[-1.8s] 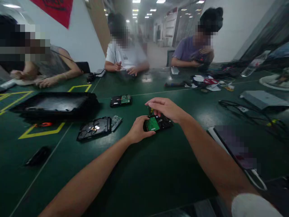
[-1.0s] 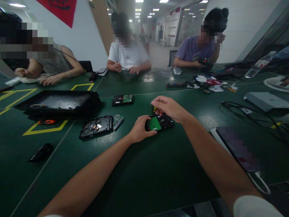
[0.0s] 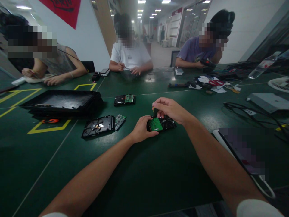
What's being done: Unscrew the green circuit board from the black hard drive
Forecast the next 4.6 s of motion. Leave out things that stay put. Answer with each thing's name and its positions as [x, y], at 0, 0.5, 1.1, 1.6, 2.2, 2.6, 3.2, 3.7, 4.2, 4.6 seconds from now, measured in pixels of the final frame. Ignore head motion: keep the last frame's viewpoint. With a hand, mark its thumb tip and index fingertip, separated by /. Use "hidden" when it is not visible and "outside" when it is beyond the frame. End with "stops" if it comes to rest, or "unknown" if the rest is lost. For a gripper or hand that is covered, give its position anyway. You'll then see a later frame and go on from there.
black hard drive with green circuit board: [162, 124] [162, 124] [162, 124] [162, 124] [162, 123] [162, 125] [162, 130] stops
yellow and black screwdriver: [155, 112] [155, 112] [156, 111] [180, 99] [165, 114] [166, 114] [163, 113] [159, 109] [145, 125] [166, 111]
left hand: [157, 133]/[154, 119] [157, 133]/[153, 116] [159, 133]/[154, 116] [145, 114]/[147, 119] [143, 113]/[141, 125] [140, 115]/[143, 125] [143, 118]/[147, 124] [162, 123]/[164, 121] [164, 146]/[163, 139] [167, 127]/[163, 139]
right hand: [152, 104]/[155, 107] [153, 104]/[155, 107] [153, 101]/[156, 106] [178, 82]/[175, 91] [159, 115]/[160, 114] [160, 117]/[163, 116] [157, 119]/[156, 113] [156, 121]/[146, 105] [160, 140]/[126, 124] [161, 118]/[157, 110]

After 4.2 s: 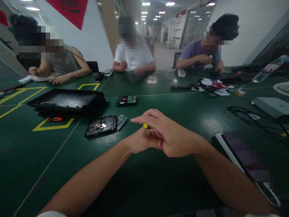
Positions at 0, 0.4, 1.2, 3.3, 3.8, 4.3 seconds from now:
black hard drive with green circuit board: [165, 132] [165, 132] [163, 131] [159, 131] stops
yellow and black screwdriver: [148, 127] [168, 113] [170, 119] hidden [226, 97] [203, 108]
left hand: [166, 148]/[165, 141] [170, 130]/[165, 141] [168, 141]/[162, 140] [166, 145]/[152, 118] [162, 148]/[154, 119] [160, 148]/[154, 123]
right hand: [162, 142]/[130, 125] [163, 120]/[159, 112] [171, 122]/[170, 123] unknown

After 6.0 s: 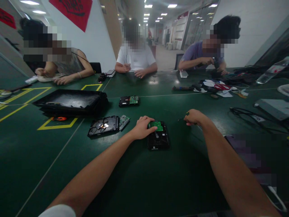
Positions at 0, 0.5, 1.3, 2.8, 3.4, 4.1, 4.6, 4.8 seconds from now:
yellow and black screwdriver: [190, 117] [178, 115] [165, 121] [165, 121] [166, 121] [166, 120] [177, 102] [172, 105]
right hand: [183, 120]/[185, 119] [169, 117]/[170, 118] [160, 123]/[160, 124] [161, 122]/[161, 124] [161, 123]/[160, 123] [162, 123]/[160, 123] [170, 107]/[171, 102] [165, 108]/[168, 103]

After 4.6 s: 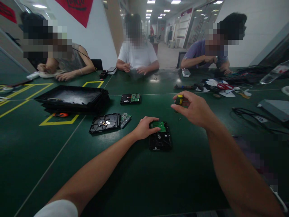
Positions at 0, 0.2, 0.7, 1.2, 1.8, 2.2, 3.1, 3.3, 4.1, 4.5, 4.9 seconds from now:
yellow and black screwdriver: [179, 101] [174, 104] [170, 107] [169, 108] [166, 111] stops
right hand: [172, 106]/[174, 100] [167, 107]/[170, 102] [165, 110]/[166, 106] [164, 111]/[165, 107] [166, 107]/[161, 106] [165, 105]/[160, 108] [165, 106]/[160, 108] [164, 106]/[162, 110] [164, 106]/[162, 109] [164, 105]/[159, 107] [164, 106]/[163, 107]

